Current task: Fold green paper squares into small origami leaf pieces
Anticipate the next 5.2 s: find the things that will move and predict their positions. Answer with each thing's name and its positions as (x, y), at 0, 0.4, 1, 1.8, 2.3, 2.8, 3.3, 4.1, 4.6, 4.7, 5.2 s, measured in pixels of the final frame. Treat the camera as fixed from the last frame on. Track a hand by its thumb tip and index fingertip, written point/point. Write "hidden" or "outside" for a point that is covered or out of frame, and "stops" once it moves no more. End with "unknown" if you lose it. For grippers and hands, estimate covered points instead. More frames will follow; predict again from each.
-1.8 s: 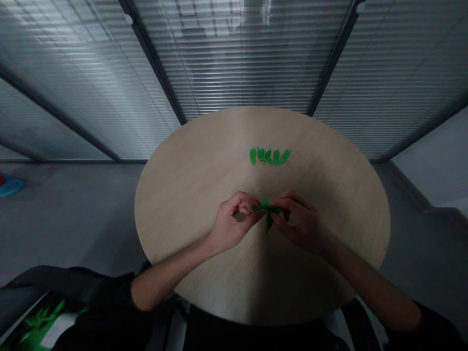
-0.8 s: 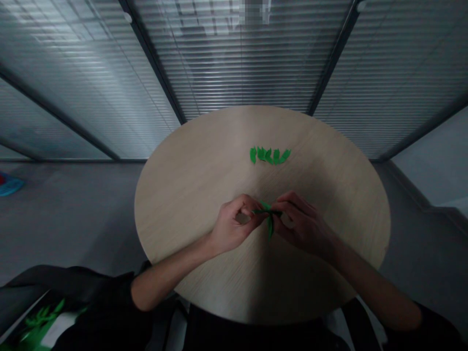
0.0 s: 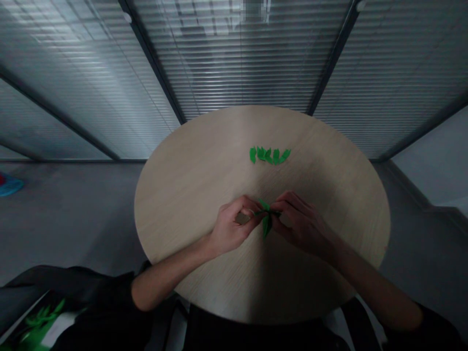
folded green origami paper: (267, 214) (267, 214) (267, 210) (267, 211) (267, 213) (268, 211) (269, 213) (267, 206) stops
left hand: (263, 213)/(257, 217) (263, 213)/(255, 219) (260, 213)/(255, 215) (258, 215)/(257, 205) (260, 217)/(260, 207) (261, 215)/(261, 209) (262, 215)/(261, 211) (258, 208)/(253, 196) (257, 209)/(259, 206) (256, 210)/(261, 205) (269, 226)/(260, 184)
right hand: (271, 215)/(271, 216) (273, 214)/(269, 216) (274, 211)/(270, 213) (274, 212)/(270, 213) (273, 214)/(269, 215) (274, 212)/(271, 214) (274, 213)/(270, 216) (276, 209)/(271, 207) (275, 210)/(275, 210) stops

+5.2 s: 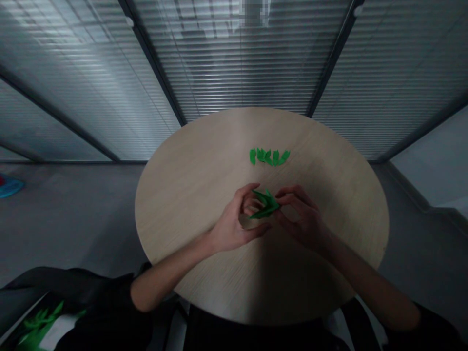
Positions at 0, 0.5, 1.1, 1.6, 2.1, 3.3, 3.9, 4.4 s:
left hand: (269, 228)/(260, 186) (264, 209)/(260, 195) (266, 209)/(265, 199) (267, 209)/(264, 200) (268, 209)/(258, 191) (264, 201)/(256, 189) (263, 213)/(263, 203) (257, 208)/(260, 208)
right hand: (275, 209)/(275, 208) (271, 210)/(271, 207) (273, 199)/(265, 201) (274, 202)/(270, 202) (275, 200)/(270, 197) (271, 204)/(274, 202) (280, 198)/(280, 195) (282, 197)/(292, 201)

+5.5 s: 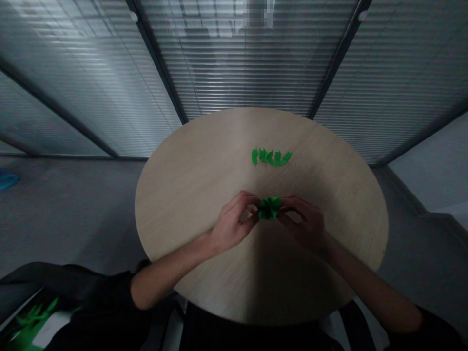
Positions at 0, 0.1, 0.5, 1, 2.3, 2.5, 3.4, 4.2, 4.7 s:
right hand: (275, 211)/(273, 209) (277, 211)/(273, 207) (278, 210)/(274, 210) (278, 209)/(274, 212) (276, 211)/(280, 201) (276, 211)/(274, 209) (277, 211)/(270, 211) (275, 213)/(268, 213) (278, 212)/(272, 211)

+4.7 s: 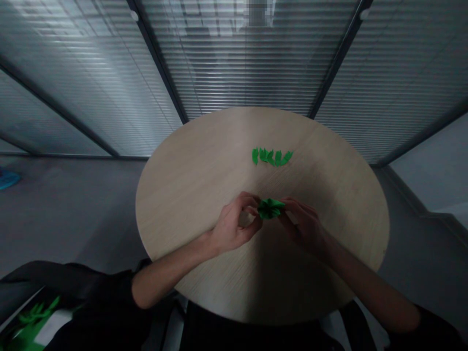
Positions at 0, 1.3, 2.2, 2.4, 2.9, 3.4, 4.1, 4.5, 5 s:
left hand: (259, 218)/(258, 213) (265, 218)/(266, 216) (265, 216)/(266, 211) (265, 217)/(264, 206) (264, 215)/(267, 213) (265, 219)/(266, 217) (260, 219)/(260, 206) (263, 214)/(265, 212) (263, 213)/(263, 214)
right hand: (278, 212)/(272, 210) (275, 217)/(269, 219) (274, 212)/(272, 212) (275, 212)/(272, 211) (277, 211)/(271, 210) (277, 213)/(272, 211) (275, 217)/(271, 206) (276, 217)/(270, 206) (280, 213)/(269, 203)

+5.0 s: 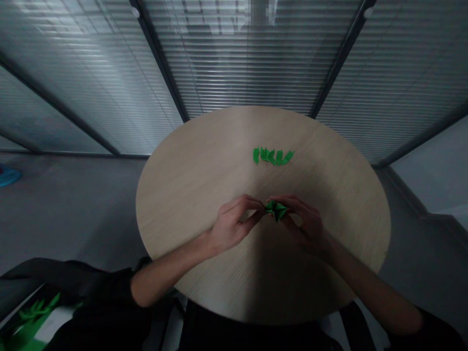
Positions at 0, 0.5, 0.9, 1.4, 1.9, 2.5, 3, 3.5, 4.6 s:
right hand: (281, 213)/(270, 202) (276, 216)/(270, 210) (276, 215)/(272, 214) (277, 217)/(275, 222) (276, 218)/(276, 224) (274, 217)/(272, 217) (272, 217)/(272, 218) (275, 216)/(272, 217) (275, 211)/(271, 210)

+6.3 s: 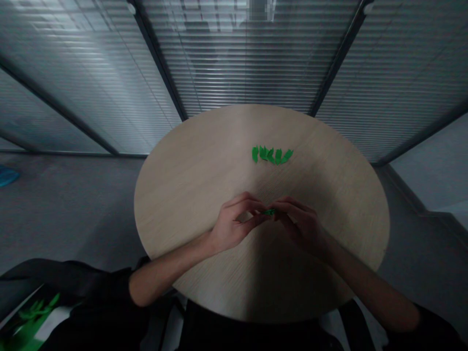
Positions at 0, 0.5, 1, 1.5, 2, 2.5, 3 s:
left hand: (269, 217)/(267, 215) (272, 210)/(262, 218) (267, 203)/(259, 227) (266, 197)/(255, 222) (264, 198)/(255, 224) (268, 201)/(258, 220) (269, 204)/(261, 225)
right hand: (277, 212)/(269, 213) (264, 218)/(268, 229) (262, 225)/(258, 232) (259, 219)/(263, 232) (259, 227)/(257, 234) (261, 228)/(270, 241) (261, 223)/(270, 241)

